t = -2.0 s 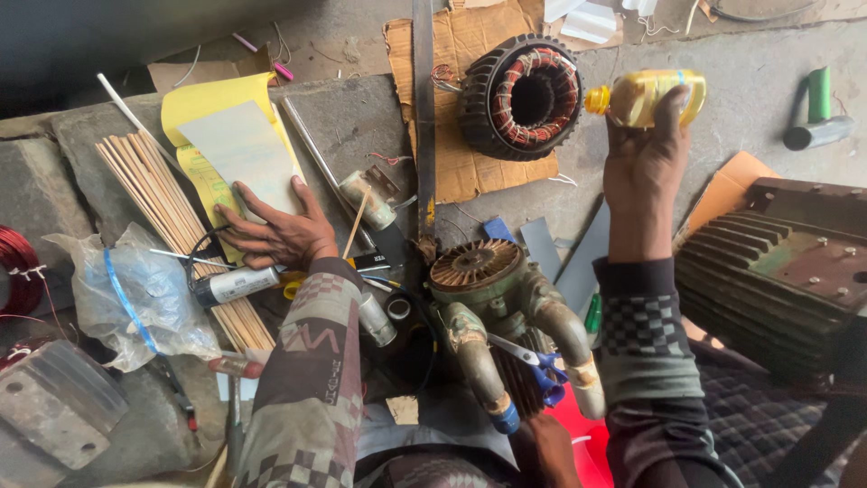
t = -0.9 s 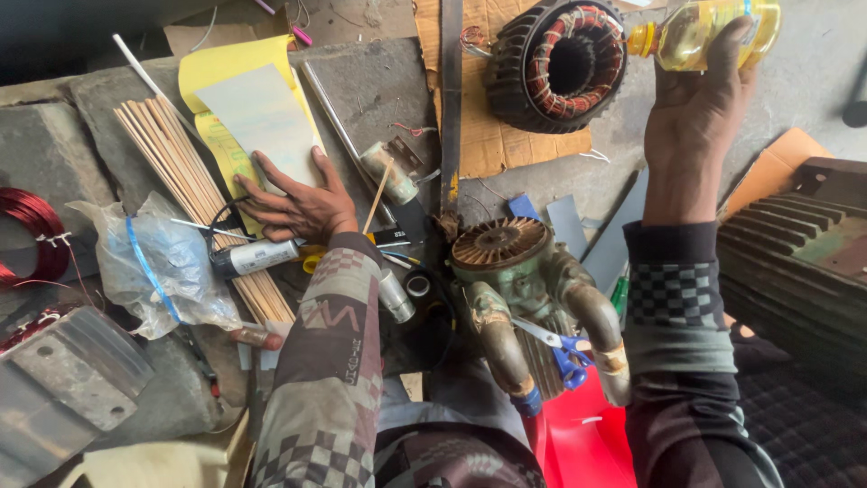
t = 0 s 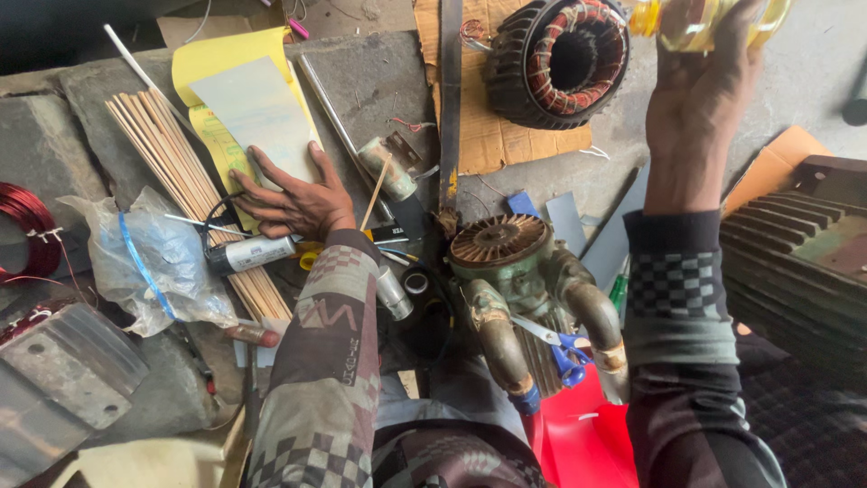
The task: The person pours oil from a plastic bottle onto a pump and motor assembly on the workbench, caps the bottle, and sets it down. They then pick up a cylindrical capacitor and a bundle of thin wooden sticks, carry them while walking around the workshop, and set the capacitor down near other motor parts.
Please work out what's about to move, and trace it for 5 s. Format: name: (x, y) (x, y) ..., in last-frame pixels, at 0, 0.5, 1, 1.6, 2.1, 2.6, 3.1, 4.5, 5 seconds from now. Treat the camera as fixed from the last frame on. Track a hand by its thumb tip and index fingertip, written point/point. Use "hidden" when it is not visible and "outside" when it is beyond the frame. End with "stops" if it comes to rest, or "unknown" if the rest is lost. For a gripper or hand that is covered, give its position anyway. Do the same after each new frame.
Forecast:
small plastic bottle of yellow oil: (715, 18) (712, 12) (701, 7) (702, 6) (695, 6) (675, 8) (684, 5) (662, 14) (659, 26)
right hand: (752, 15)/outside (753, 6)/outside (741, 1)/outside outside outside outside outside outside (699, 12)/(662, 4)

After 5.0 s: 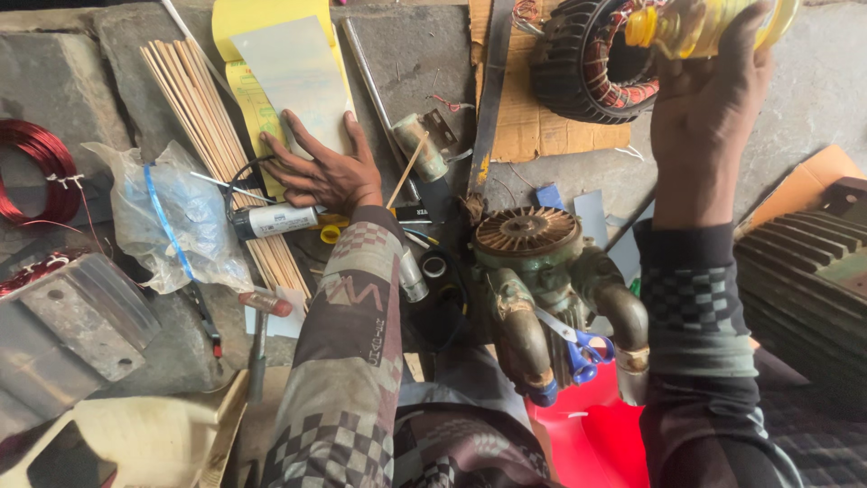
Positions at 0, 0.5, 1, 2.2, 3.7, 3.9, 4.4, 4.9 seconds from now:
small plastic bottle of yellow oil: (718, 26) (703, 36) (706, 48) (698, 56) (709, 80) (717, 85) (719, 87) (728, 95)
right hand: (765, 14)/(724, 3) (747, 31)/(718, 7) (750, 41)/(716, 19) (740, 58)/(706, 26) (750, 87)/(712, 62) (757, 92)/(722, 60) (762, 94)/(726, 61) (776, 115)/(746, 72)

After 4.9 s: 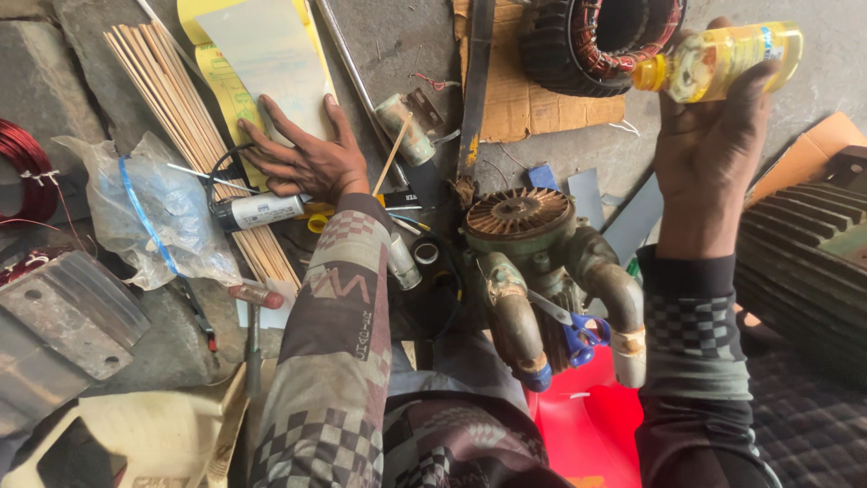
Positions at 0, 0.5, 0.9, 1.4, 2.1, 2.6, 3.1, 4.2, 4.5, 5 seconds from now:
small plastic bottle of yellow oil: (726, 62) (742, 60) (738, 59) (750, 62) (721, 54) (760, 56) (775, 42) (784, 26) outside outside
right hand: (777, 81)/(745, 37) (792, 71)/(758, 31) (787, 72)/(748, 31) (792, 81)/(749, 32) (761, 70)/(735, 25) (808, 68)/(765, 29) (820, 58)/(781, 30) (837, 46)/(800, 17) outside outside

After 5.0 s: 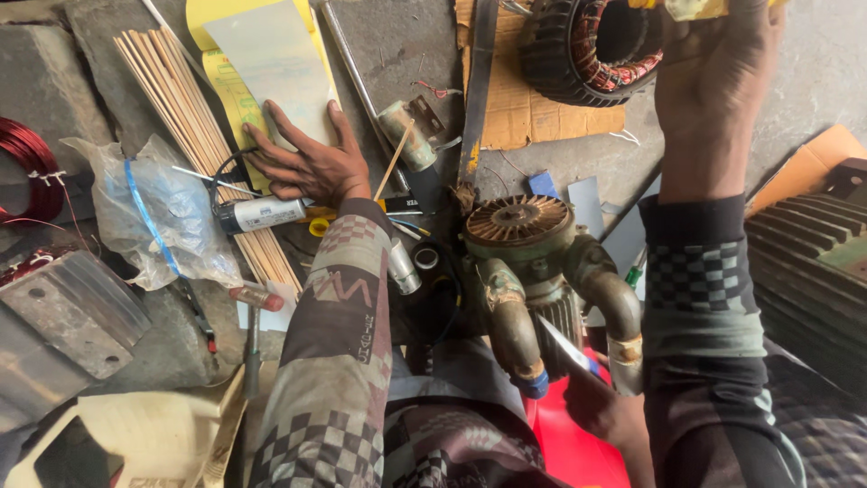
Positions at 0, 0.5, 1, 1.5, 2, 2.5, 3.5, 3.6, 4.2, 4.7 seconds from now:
small plastic bottle of yellow oil: (711, 7) outside outside (751, 65) (759, 365) (569, 441) (403, 424) (408, 444) (393, 433) outside
yellow bottle cap: (320, 226) (320, 226) (320, 226) (320, 226) (320, 226) (318, 281) outside outside outside outside
left hand: (334, 105)/(267, 103) (334, 104)/(266, 102) (333, 97)/(266, 96) (336, 94)/(263, 74) (421, 215)/(428, 176) (327, 189)/(342, 178) outside/(308, 478) outside outside outside
right hand: outside outside outside (827, 74)/(737, 56) (820, 386)/(694, 337) (625, 443)/(530, 394) (466, 449)/(419, 382) (455, 473)/(432, 398) (441, 464)/(412, 387) outside

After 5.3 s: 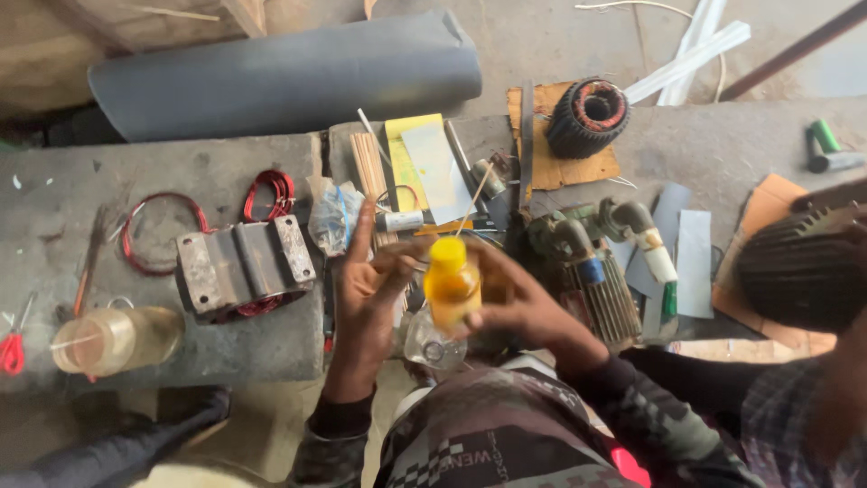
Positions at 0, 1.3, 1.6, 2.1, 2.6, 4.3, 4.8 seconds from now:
small plastic bottle of yellow oil: (452, 289) (495, 134) stops
yellow bottle cap: (448, 252) (499, 122) stops
left hand: (409, 265)/(369, 201) (255, 436)/(291, 322) (230, 385)/(285, 294) (277, 298)/(342, 256) (299, 289)/(327, 270) (297, 322)/(328, 274) (278, 372)/(313, 303)
right hand: (473, 321)/(455, 243) (503, 164)/(501, 155) (518, 267)/(523, 245) (505, 338)/(508, 335) (579, 357)/(588, 353) (651, 233)/(625, 221) (693, 264)/(703, 253)

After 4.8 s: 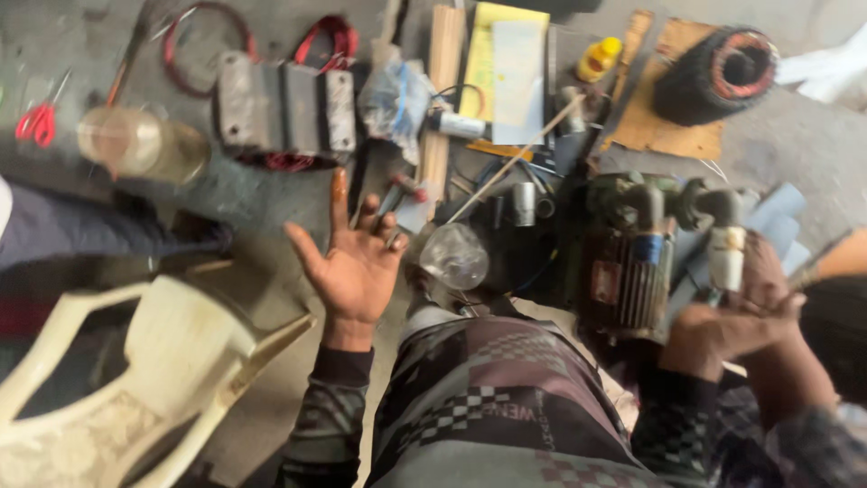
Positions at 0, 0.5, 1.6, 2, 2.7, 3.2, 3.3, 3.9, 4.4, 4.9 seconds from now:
left hand: (284, 227)/(338, 173) (274, 247)/(307, 192) (383, 268)/(354, 229) (324, 240)/(332, 220) (309, 261)/(310, 225) (352, 261)/(311, 234) (343, 255)/(314, 217) (335, 292)/(306, 261) (310, 206)/(297, 228) (324, 246)/(306, 275)
right hand: (735, 281)/(752, 274) (722, 241)/(764, 198) (388, 277)/(394, 217) (410, 267)/(415, 210) (415, 273)/(421, 217) (421, 280)/(424, 221) (416, 280)/(419, 220) (418, 264)/(416, 217) (429, 279)/(430, 236) (425, 274)/(427, 234)

